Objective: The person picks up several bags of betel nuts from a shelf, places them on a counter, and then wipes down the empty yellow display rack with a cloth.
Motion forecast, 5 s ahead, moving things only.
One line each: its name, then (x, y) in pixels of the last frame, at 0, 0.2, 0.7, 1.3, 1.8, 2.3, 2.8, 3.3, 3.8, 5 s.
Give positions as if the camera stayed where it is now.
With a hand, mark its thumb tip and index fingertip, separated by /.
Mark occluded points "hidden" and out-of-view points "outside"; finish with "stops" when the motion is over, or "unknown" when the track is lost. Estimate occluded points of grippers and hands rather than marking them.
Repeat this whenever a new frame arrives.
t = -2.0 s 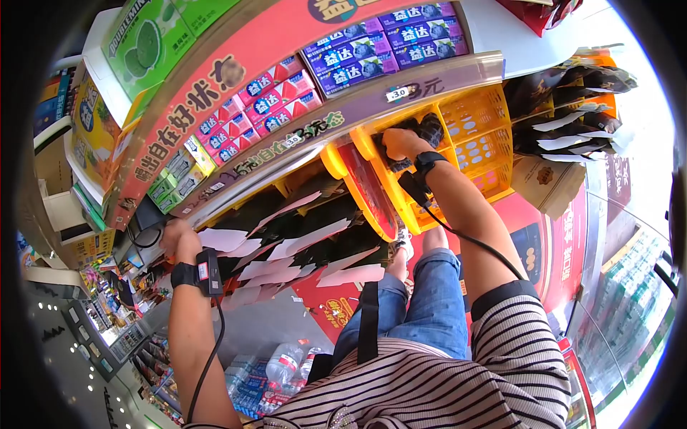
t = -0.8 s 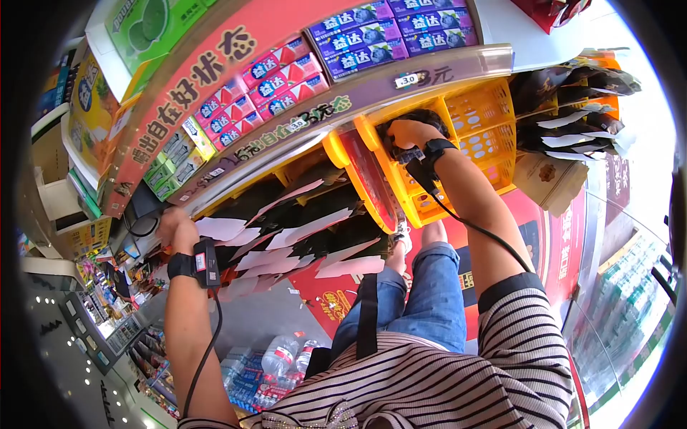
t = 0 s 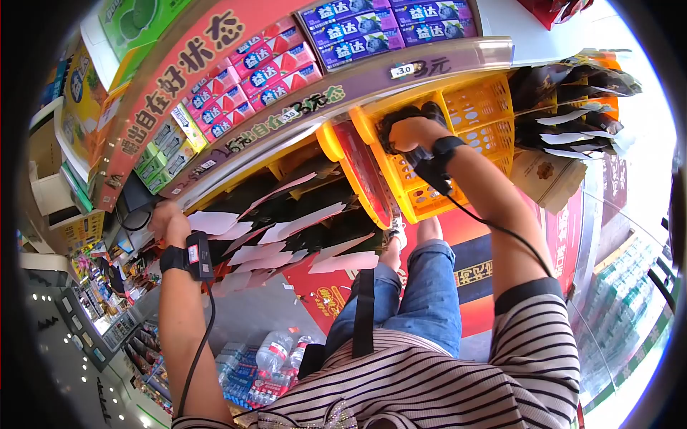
dark gray checked cloth: (412, 120) (423, 121) (425, 153) (423, 170) (418, 206) (386, 175) (392, 186) (393, 191) (394, 194) (398, 213)
right hand: (400, 142)/(396, 140) (391, 139)/(390, 132) (421, 130)/(410, 129) (381, 172)/(388, 166) (418, 185)/(425, 183) (373, 147)/(383, 139) (386, 166)/(398, 166) (389, 171)/(402, 172) (396, 178)/(404, 181) (402, 199)/(409, 195)

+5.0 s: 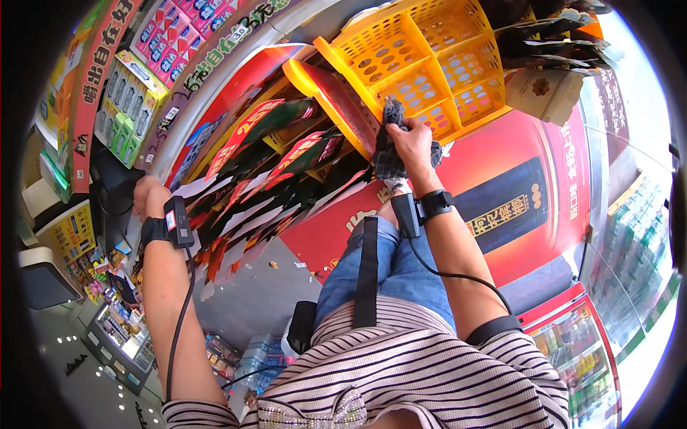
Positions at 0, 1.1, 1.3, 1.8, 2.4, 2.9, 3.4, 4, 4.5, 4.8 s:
dark gray checked cloth: (391, 145) (395, 153) (389, 142) (395, 151) (393, 149) (469, 132) (419, 127) (390, 126) (400, 140) (389, 128)
left hand: (153, 190)/(145, 206) (158, 195)/(146, 203) (160, 198)/(146, 200) (161, 199)/(147, 199) (159, 190)/(151, 191) (164, 193)/(154, 196) (158, 192)/(153, 196) (157, 191)/(151, 194) (159, 187)/(153, 188) (158, 192)/(151, 196)
right hand: (391, 127)/(399, 126) (396, 134)/(404, 135) (393, 131)/(402, 131) (395, 134)/(403, 134) (393, 131)/(402, 129) (491, 141)/(483, 132) (420, 119)/(418, 114) (387, 121)/(395, 116) (398, 135)/(402, 135) (390, 123)/(395, 125)

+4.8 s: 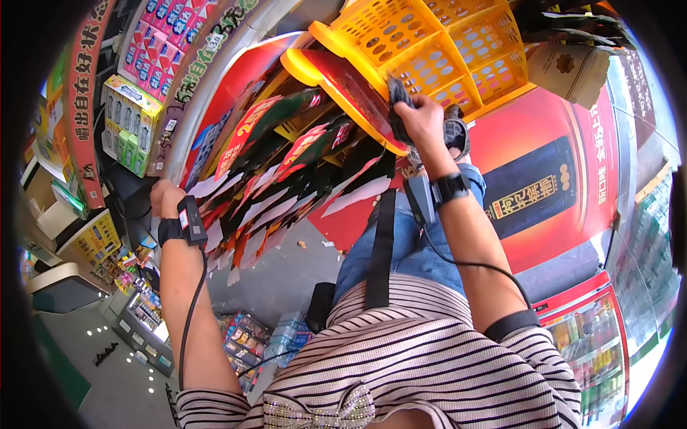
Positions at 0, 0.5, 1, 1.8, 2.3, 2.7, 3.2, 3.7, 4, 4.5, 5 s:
dark gray checked cloth: (401, 112) (369, 68) (367, 74) (378, 50) (368, 46) (392, 60) (396, 60) (390, 57) (341, 47) (356, 57) (457, 65)
left hand: (175, 192)/(168, 196) (163, 191)/(166, 207) stops
right hand: (401, 106)/(408, 108) (356, 62)/(362, 49) (364, 78)/(369, 65) (311, 47)/(307, 32) (343, 66)/(337, 54) (385, 54)/(391, 43) (309, 31)/(321, 22) (310, 37)/(326, 24) (314, 42)/(327, 32) (339, 53)/(348, 43) (459, 42)/(435, 40)

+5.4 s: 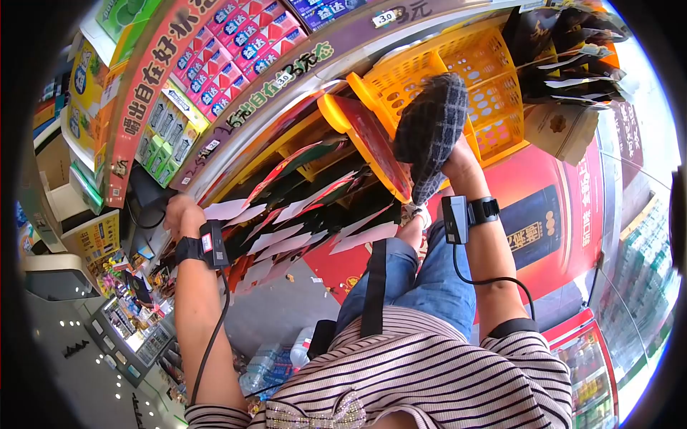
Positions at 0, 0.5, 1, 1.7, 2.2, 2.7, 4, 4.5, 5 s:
dark gray checked cloth: (432, 131) (378, 85) (375, 83) (385, 114) (476, 207) (505, 287) (412, 122) (424, 157) (463, 214)
left hand: (171, 205)/(176, 224) (173, 206)/(175, 223) (176, 206)/(177, 222) (171, 205)/(175, 223) (177, 203)/(176, 214) (194, 195)/(199, 199) (182, 212)/(173, 224) (163, 238)/(171, 244) (188, 196)/(181, 197)
right hand: (428, 118)/(419, 114) (357, 92)/(373, 87) (369, 96)/(375, 97) (396, 118)/(401, 124) (511, 200)/(493, 193) (521, 283)/(511, 279) (382, 125)/(386, 121) (415, 175)/(417, 169) (470, 226)/(472, 225)

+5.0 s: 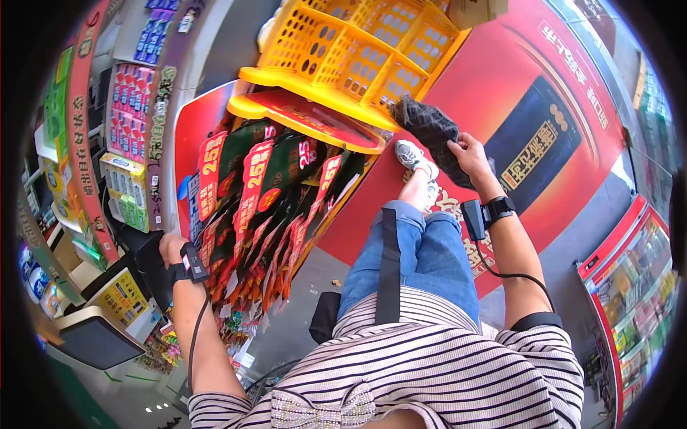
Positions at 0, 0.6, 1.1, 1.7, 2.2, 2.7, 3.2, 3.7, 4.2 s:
dark gray checked cloth: (434, 134) (405, 130) (401, 124) (408, 129) (402, 133) (405, 135) (383, 134) (398, 123) (408, 144)
left hand: (185, 239)/(180, 242) (185, 246)/(179, 250) (186, 252)/(179, 257) (181, 251)/(173, 254) (175, 250)/(170, 252) (176, 251)/(170, 253) (183, 253)/(174, 256) (183, 248)/(178, 252) (174, 246)/(172, 250)
right hand: (448, 142)/(451, 142) (403, 125)/(396, 127) (398, 125)/(403, 127) (399, 132)/(404, 131) (395, 125)/(391, 122) (397, 124)/(388, 122) (375, 127)/(374, 125) (380, 128)/(396, 132) (420, 135)/(416, 139)

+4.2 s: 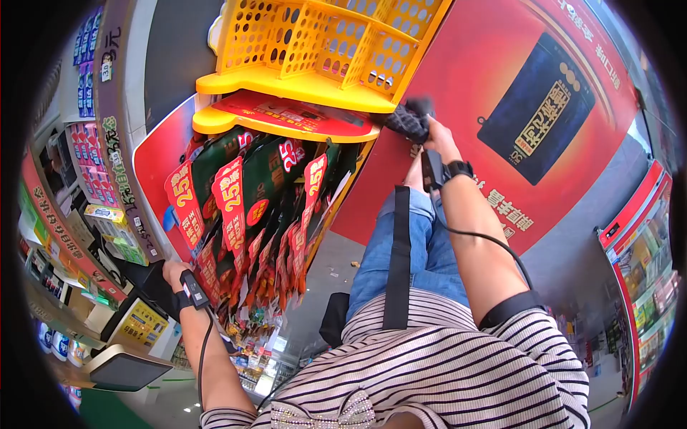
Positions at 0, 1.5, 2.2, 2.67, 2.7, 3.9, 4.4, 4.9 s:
dark gray checked cloth: (408, 121) (340, 73) (286, 72) (267, 71) (266, 71) (354, 84) (231, 56) (229, 55)
right hand: (420, 110)/(416, 114) (321, 99)/(344, 77) (268, 76)/(280, 62) (267, 85)/(276, 71) (266, 85)/(276, 71) (360, 84)/(368, 80) (196, 99)/(199, 74) (195, 97)/(207, 77)

